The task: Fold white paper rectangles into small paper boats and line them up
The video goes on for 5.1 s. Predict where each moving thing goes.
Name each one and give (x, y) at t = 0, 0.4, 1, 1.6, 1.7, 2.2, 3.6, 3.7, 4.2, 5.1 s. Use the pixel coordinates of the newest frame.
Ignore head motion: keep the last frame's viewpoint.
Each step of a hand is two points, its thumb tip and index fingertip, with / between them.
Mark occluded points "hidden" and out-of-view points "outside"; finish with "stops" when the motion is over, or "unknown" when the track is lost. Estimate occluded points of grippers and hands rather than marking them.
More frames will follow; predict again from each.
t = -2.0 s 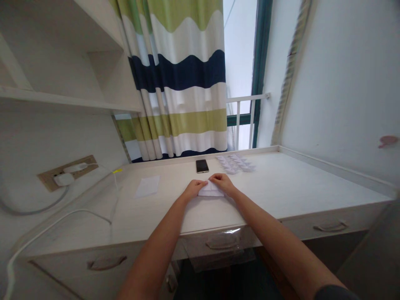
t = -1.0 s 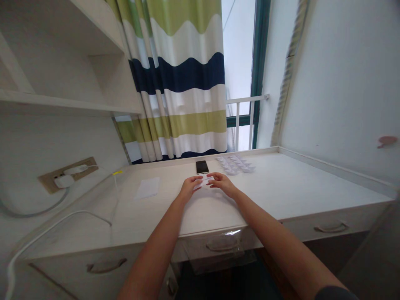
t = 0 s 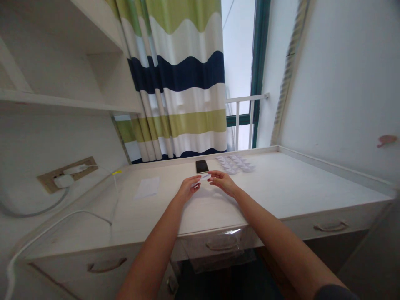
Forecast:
left hand: (201, 179)/(201, 177) (201, 179)/(202, 177) (205, 184)/(205, 181) (205, 180)/(206, 176) (206, 180)/(206, 177) (206, 181)/(207, 178) (203, 178)/(204, 179) (206, 180)/(204, 181) (205, 180)/(204, 177) (207, 184)/(204, 176)
right hand: (210, 180)/(208, 173) (211, 182)/(208, 174) (207, 188)/(205, 184) (211, 176)/(209, 179) (211, 176)/(210, 179) (210, 178)/(210, 180) (211, 177)/(211, 178) (211, 177)/(211, 179) (211, 178)/(210, 176) (208, 184)/(209, 184)

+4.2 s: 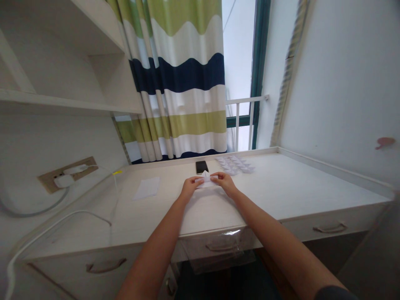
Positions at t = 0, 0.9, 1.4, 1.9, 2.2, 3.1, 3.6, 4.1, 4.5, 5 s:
right hand: (211, 179)/(210, 177) (208, 184)/(209, 185) (208, 184)/(208, 184) (209, 185)/(207, 185) (210, 183)/(209, 183) (214, 181)/(211, 180) stops

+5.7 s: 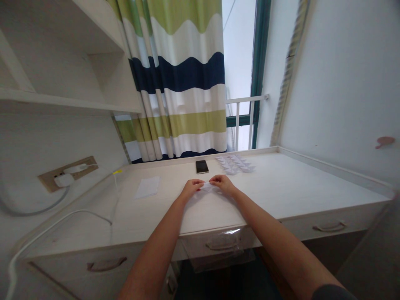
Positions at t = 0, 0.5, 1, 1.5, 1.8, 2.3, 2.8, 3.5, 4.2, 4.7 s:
left hand: (205, 184)/(205, 184) (205, 183)/(206, 184) (206, 181)/(206, 182) (204, 178)/(204, 180) (201, 176)/(205, 180) (204, 179)/(207, 181) (208, 183)/(206, 184) (208, 181)/(205, 181) (208, 184)/(208, 177) (210, 186)/(210, 178)
right hand: (210, 183)/(210, 184) (209, 182)/(209, 183) (210, 181)/(209, 182) (212, 177)/(212, 179) (214, 173)/(212, 177) (212, 175)/(213, 180) (210, 177)/(212, 174) (206, 184)/(209, 182) (209, 184)/(208, 179) (212, 183)/(209, 181)

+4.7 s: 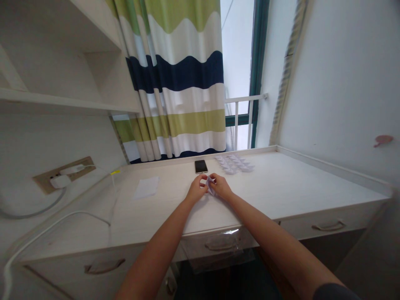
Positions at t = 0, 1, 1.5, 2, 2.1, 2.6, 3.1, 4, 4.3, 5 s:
left hand: (209, 186)/(209, 178) (203, 180)/(204, 177) (201, 177)/(201, 176) (209, 183)/(205, 180) (209, 183)/(206, 182) (210, 185)/(208, 186) (207, 181)/(207, 184) (208, 186)/(207, 183) (205, 186)/(206, 182) (205, 182)/(205, 179)

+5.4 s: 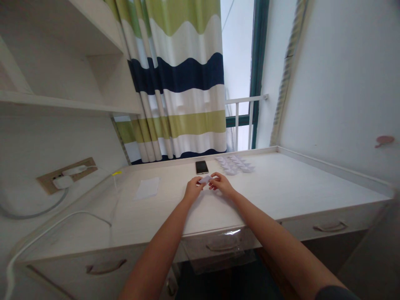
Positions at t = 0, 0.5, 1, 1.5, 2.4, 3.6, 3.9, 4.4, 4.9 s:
white folded paper: (206, 181) (207, 182) (205, 190) (205, 190) (206, 185) (206, 178) (206, 177) (207, 181) (207, 180)

